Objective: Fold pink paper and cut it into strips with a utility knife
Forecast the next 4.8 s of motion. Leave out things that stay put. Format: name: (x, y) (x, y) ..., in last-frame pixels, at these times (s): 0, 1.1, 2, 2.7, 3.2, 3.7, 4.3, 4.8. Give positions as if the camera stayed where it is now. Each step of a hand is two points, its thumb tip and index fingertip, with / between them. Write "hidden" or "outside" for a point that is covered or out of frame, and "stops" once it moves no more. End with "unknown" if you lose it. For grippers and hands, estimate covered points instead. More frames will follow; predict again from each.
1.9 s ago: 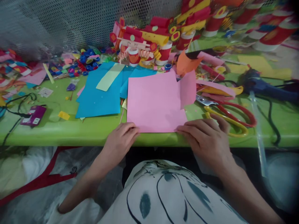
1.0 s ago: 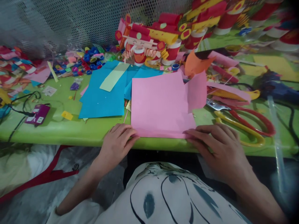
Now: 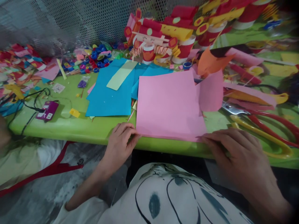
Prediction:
left hand: (139, 134)/(138, 136) (138, 136)/(139, 138) (138, 132)/(135, 138) (137, 132)/(137, 134) (140, 139)/(139, 137) (159, 151)/(151, 132) (166, 162)/(174, 131) (164, 164)/(179, 130)

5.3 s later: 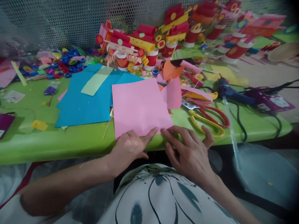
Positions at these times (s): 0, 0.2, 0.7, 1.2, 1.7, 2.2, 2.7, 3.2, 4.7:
left hand: (146, 157)/(153, 128) (140, 155)/(148, 129) (127, 150)/(125, 135) (126, 149)/(118, 136) (114, 144)/(118, 142) (115, 140)/(116, 142) (114, 139)/(113, 145) (114, 140)/(111, 147) (152, 161)/(161, 129)
right hand: (168, 142)/(161, 131) (169, 141)/(163, 130) (169, 140)/(164, 130) (168, 140)/(170, 129) (174, 138)/(170, 135) (173, 132)/(172, 131) (171, 130)/(172, 129) (169, 130)/(175, 129) (172, 127)/(173, 128)

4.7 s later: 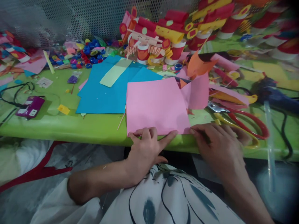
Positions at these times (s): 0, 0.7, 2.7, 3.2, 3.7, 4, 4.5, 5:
pink paper sheet: (156, 107) (156, 107) (155, 107) (158, 104) (161, 104) (159, 102) stops
left hand: (163, 160)/(178, 128) (156, 154)/(171, 128) (145, 145)/(142, 131) (144, 136)/(144, 122) (146, 126)/(149, 128) (141, 125)/(146, 125) (155, 129)/(160, 127) (161, 130)/(164, 130)
right hand: (192, 129)/(192, 130) (176, 141)/(175, 132) (182, 145)/(190, 127) (192, 133)/(189, 121) (196, 131)/(188, 127) (188, 134)/(183, 130) (187, 136)/(184, 132) (189, 136)/(191, 130)

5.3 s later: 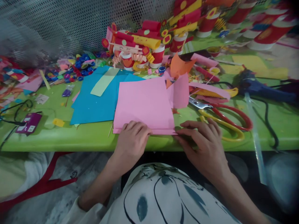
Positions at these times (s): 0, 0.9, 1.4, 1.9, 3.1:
pink paper sheet: (143, 106) (147, 106) (147, 105) (137, 107) (127, 110)
left hand: (147, 133)/(150, 136) (145, 131)/(147, 135) (146, 129)/(147, 130) (140, 132)/(151, 129) (143, 131)/(147, 129)
right hand: (178, 134)/(178, 132) (180, 132)/(180, 133) (211, 133)/(210, 127) (241, 145)/(234, 138) (210, 103)/(201, 104)

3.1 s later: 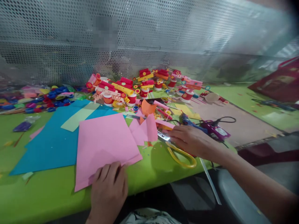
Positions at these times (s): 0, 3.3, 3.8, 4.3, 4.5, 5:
pink paper sheet: (106, 146) (102, 148) (103, 146) (108, 145) (111, 146) (113, 144)
yellow and black utility knife: hidden (177, 110) (175, 129) (172, 156) (170, 169) (169, 176)
left hand: (122, 169)/(127, 165) (122, 169)/(125, 166) (121, 169)/(125, 166) (120, 172)/(126, 171) (122, 173)/(127, 172) (132, 166)/(134, 164)
right hand: (170, 137)/(165, 137) (181, 114)/(181, 115) unknown

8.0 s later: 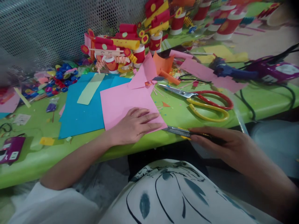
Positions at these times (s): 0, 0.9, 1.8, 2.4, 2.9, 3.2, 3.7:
yellow and black utility knife: (193, 134) (192, 136) (180, 137) (182, 135) (182, 134) (183, 136) (177, 138)
left hand: (147, 128)/(162, 125) (150, 129)/(165, 125) (153, 128)/(165, 122) (148, 114)/(155, 107) (140, 132)/(150, 124) (140, 131)/(150, 119) (141, 131)/(151, 118)
right hand: (192, 137)/(188, 132) (189, 139)/(187, 134) (178, 141)/(177, 136) (180, 138)/(177, 133) (180, 136)/(177, 133) (179, 138)/(177, 134) (173, 141)/(170, 135)

